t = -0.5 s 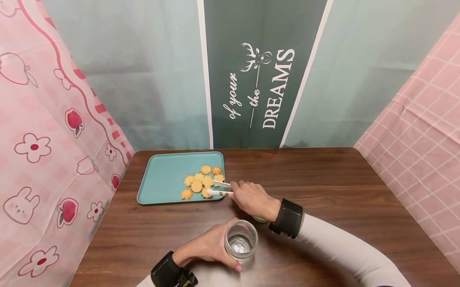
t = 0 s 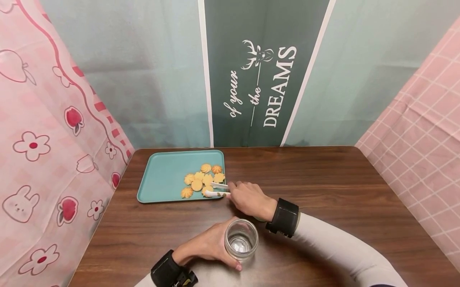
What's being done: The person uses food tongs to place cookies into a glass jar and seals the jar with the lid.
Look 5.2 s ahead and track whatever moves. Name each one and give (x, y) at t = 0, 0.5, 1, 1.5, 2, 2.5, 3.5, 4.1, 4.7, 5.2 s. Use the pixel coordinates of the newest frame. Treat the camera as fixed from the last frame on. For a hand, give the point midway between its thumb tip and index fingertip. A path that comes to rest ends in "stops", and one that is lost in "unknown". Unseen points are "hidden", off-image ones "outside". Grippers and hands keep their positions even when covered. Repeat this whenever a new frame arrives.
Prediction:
white food tongs: (220, 191) (218, 191) (218, 191) (219, 191) (220, 191) (222, 189) (226, 182) (231, 180) (235, 177) (238, 179)
clear glass jar: (241, 241) (241, 241) (241, 241) (242, 241) (240, 239) (237, 233) (228, 221) stops
round yellow cookie: (207, 191) (207, 189) (208, 188) (208, 189) (210, 188) (211, 186) (214, 181) (219, 178) (223, 174) (225, 175)
right hand: (234, 196) (231, 197) (231, 196) (232, 197) (234, 197) (235, 196) (238, 188) (244, 186) (249, 183) (253, 183)

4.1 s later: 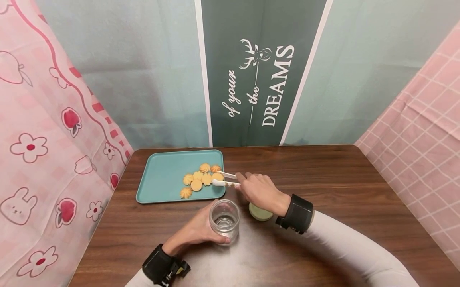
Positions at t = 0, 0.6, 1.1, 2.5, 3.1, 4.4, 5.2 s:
white food tongs: (230, 180) (234, 177) (237, 179) (247, 186) (248, 195) (244, 207) (248, 196)
round yellow cookie: (218, 178) (221, 174) (224, 175) (231, 182) (230, 191) (225, 206) (229, 233)
right hand: (243, 186) (248, 183) (251, 183) (264, 190) (263, 199) (259, 210) (261, 197)

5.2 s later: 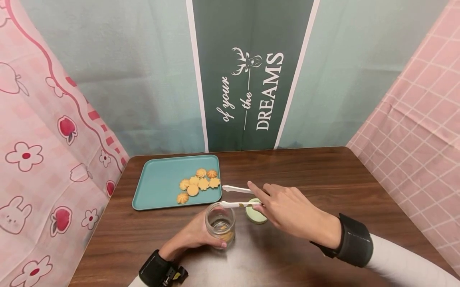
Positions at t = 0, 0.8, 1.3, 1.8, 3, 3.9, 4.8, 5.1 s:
white food tongs: (243, 198) (246, 183) (248, 179) (249, 177) (245, 177) (241, 177) (235, 178) (233, 179)
right hand: (255, 198) (260, 184) (262, 180) (261, 177) (257, 177) (252, 177) (245, 177) (242, 178)

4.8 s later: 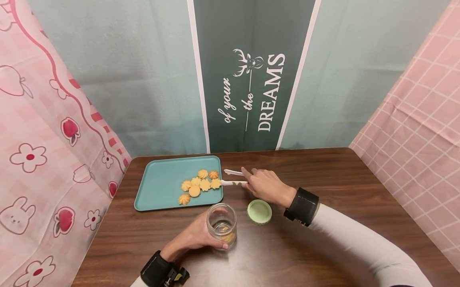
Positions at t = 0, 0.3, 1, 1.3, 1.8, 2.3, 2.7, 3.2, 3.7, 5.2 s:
white food tongs: (236, 179) (235, 180) (231, 181) (229, 182) (227, 184) (226, 183) (225, 183) (226, 183) (229, 183) (236, 178)
flower-shaped yellow cookie: (216, 183) (216, 183) (216, 183) (216, 183) (216, 183) (216, 183) (217, 183) (217, 182) (219, 183) (222, 177)
right hand: (246, 178) (244, 180) (241, 180) (239, 182) (237, 183) (236, 182) (236, 183) (236, 183) (239, 184) (248, 179)

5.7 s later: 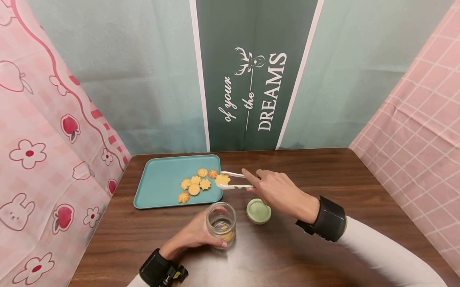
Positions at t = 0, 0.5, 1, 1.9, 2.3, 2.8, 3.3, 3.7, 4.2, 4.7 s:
white food tongs: (236, 181) (240, 187) (239, 196) (239, 207) (239, 209) (241, 203) (241, 194) (240, 190) (238, 187) (234, 186)
flower-shaped yellow cookie: (223, 180) (224, 186) (223, 195) (223, 208) (220, 225) stops
right hand: (251, 183) (253, 189) (254, 197) (254, 208) (254, 208) (255, 203) (254, 195) (254, 191) (251, 188) (246, 187)

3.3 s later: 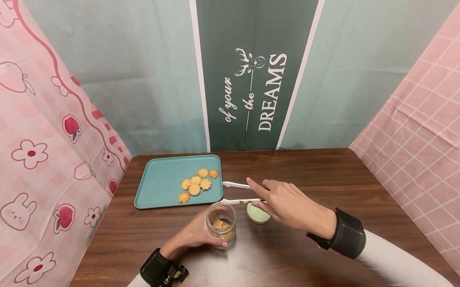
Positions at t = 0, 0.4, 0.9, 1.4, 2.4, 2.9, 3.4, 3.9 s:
white food tongs: (242, 194) (240, 190) (238, 187) (234, 186) (228, 184) (227, 184) (227, 184) (221, 185)
right hand: (255, 194) (254, 191) (251, 188) (247, 187) (239, 185) (236, 185) (235, 185) (230, 185)

